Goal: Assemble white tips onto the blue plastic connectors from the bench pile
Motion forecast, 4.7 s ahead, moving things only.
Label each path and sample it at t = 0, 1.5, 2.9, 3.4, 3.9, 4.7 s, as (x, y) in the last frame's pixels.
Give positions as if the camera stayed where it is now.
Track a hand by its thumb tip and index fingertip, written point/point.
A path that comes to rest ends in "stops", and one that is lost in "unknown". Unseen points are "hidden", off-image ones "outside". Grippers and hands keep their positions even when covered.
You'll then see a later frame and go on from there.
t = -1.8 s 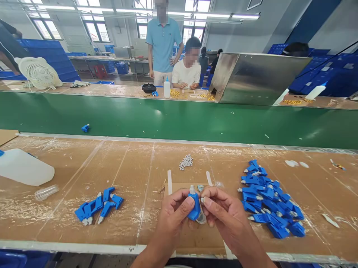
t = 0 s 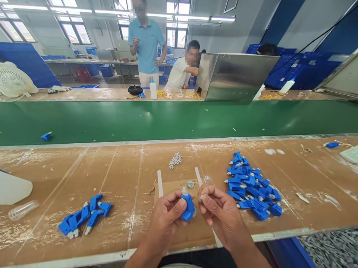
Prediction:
blue plastic connector: (187, 207) (202, 213) (129, 133) stops
blue plastic connector: hidden hidden (237, 148) (227, 139) (181, 183) (160, 199)
left hand: (186, 199)/(191, 200) (198, 200)/(206, 202) (235, 145)/(233, 145) (231, 143)/(228, 141) (193, 192)/(190, 178) (160, 197)/(165, 194)

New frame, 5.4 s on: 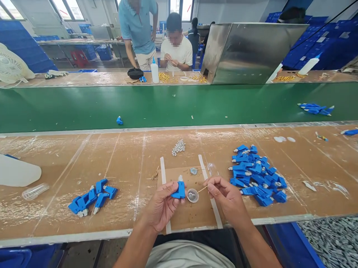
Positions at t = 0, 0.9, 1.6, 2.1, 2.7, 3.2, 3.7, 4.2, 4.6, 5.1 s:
blue plastic connector: (180, 190) (195, 201) (171, 190) (174, 196) (177, 196) (176, 196) (181, 193) (186, 189) (190, 194) (190, 192)
thin wooden stick: (202, 188) (202, 192) (195, 190) hidden hidden hidden hidden hidden hidden hidden
small white tip: hidden hidden hidden hidden hidden (172, 157) (174, 167) (194, 181) (191, 187) (188, 187)
left hand: (179, 184)/(183, 186) (192, 191)/(196, 199) (166, 183)/(171, 185) (162, 184)/(167, 188) stops
right hand: (208, 184)/(207, 188) (210, 192)/(206, 191) (202, 188)/(199, 189) (175, 155)/(173, 160) (178, 154)/(176, 157) (175, 156)/(176, 160) (172, 163)/(176, 168) (195, 180)/(193, 183) (191, 187)/(190, 191) (189, 187)/(189, 190)

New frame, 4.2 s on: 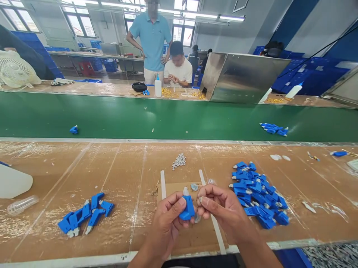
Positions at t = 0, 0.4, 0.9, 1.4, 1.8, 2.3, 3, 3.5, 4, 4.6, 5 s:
blue plastic connector: (187, 207) (191, 212) (191, 210) (197, 215) (161, 150) (139, 129) stops
blue plastic connector: hidden hidden hidden hidden hidden hidden (236, 140) (179, 187) (177, 205) (197, 221) (197, 222)
thin wooden stick: hidden hidden hidden hidden hidden hidden hidden hidden (195, 213) (208, 207) (205, 208)
small white tip: (200, 199) (197, 206) (194, 205) (202, 209) hidden hidden hidden hidden hidden hidden hidden
left hand: (187, 199)/(192, 204) (192, 207)/(194, 206) (191, 205)/(193, 204) (199, 207)/(202, 211) (176, 143)/(174, 144) (229, 137)/(227, 134) (241, 142)/(237, 143) (181, 190)/(180, 182) (180, 203)/(180, 203) (194, 210)/(204, 217) (195, 211)/(202, 222)
right hand: (202, 198)/(199, 201) (197, 206)/(196, 210) (195, 205)/(194, 209) (202, 210)/(208, 211) (222, 203)/(216, 204) (270, 203)/(259, 210) (283, 223)/(276, 229) (198, 206)/(197, 207) (197, 213)/(193, 218) (218, 204)/(216, 205) (212, 207)/(211, 208)

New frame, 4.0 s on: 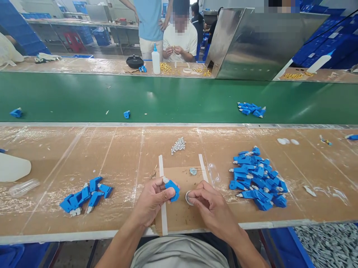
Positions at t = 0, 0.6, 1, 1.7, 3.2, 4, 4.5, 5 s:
blue plastic connector: (172, 191) (185, 205) (177, 203) (162, 190) (137, 194) hidden (143, 244) hidden
thin wooden stick: (190, 197) (203, 194) (200, 195) (195, 195) hidden hidden hidden hidden
small white tip: hidden hidden hidden hidden (184, 178) (196, 205) (193, 207) (196, 209)
left hand: (174, 189)/(176, 188) (189, 196)/(199, 201) (190, 197)/(197, 207) (169, 187)/(177, 186) (168, 185)/(177, 189) (190, 195)/(193, 217) (191, 198)/(190, 216) (197, 203)/(192, 218)
right hand: (193, 197)/(189, 201) (214, 191)/(212, 193) (208, 194)/(206, 195) (201, 194)/(198, 192) (184, 178)/(183, 179) (201, 204)/(198, 209) (204, 206)/(193, 210) (197, 210)/(203, 212)

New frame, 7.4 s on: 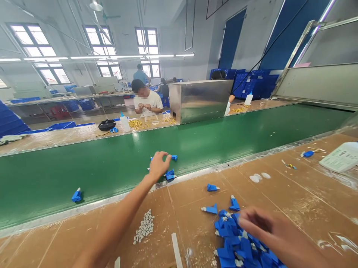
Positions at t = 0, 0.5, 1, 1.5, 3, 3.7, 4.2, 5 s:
blue plastic connector: hidden hidden hidden hidden hidden (201, 196) outside outside
bunch of blue connectors: (168, 168) (159, 171) (154, 177) (166, 179) (222, 239) hidden hidden hidden
left hand: (172, 157)/(171, 156) (156, 160)/(153, 157) (145, 187)/(153, 170) (165, 192)/(167, 175) (218, 258)/(211, 239) (212, 200)/(207, 200) outside outside
right hand: (237, 220)/(243, 232) (166, 163)/(166, 159) (157, 188)/(158, 173) (167, 194)/(168, 179) (244, 247)/(237, 242) outside outside outside

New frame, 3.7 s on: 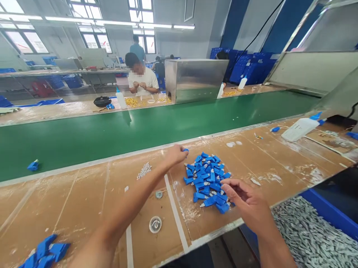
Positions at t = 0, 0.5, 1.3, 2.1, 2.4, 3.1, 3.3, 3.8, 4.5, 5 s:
blue plastic connector: (185, 150) (139, 221) (138, 226) (147, 234) (148, 233) (132, 230) (130, 230) (133, 231) (121, 218) (130, 221)
thin wooden stick: hidden (159, 225) (165, 219) (151, 222) (150, 222) hidden hidden hidden hidden hidden
small white tip: hidden hidden hidden hidden hidden hidden hidden hidden (140, 196) (141, 208)
left hand: (192, 152)/(189, 153) (140, 215)/(146, 216) (136, 220)/(144, 222) (146, 225)/(152, 236) (146, 225)/(152, 235) (129, 223)/(135, 223) (128, 223)/(133, 224) (129, 223)/(137, 228) (117, 211)/(127, 213) (128, 210)/(136, 219)
right hand: (222, 187)/(218, 185) (158, 223)/(158, 222) (171, 211)/(170, 213) (159, 220)/(154, 220) (157, 225)/(151, 227) (156, 188)/(157, 189) (148, 182)/(146, 185) (146, 185)/(143, 189) (136, 197)/(141, 195) (142, 209)/(145, 208)

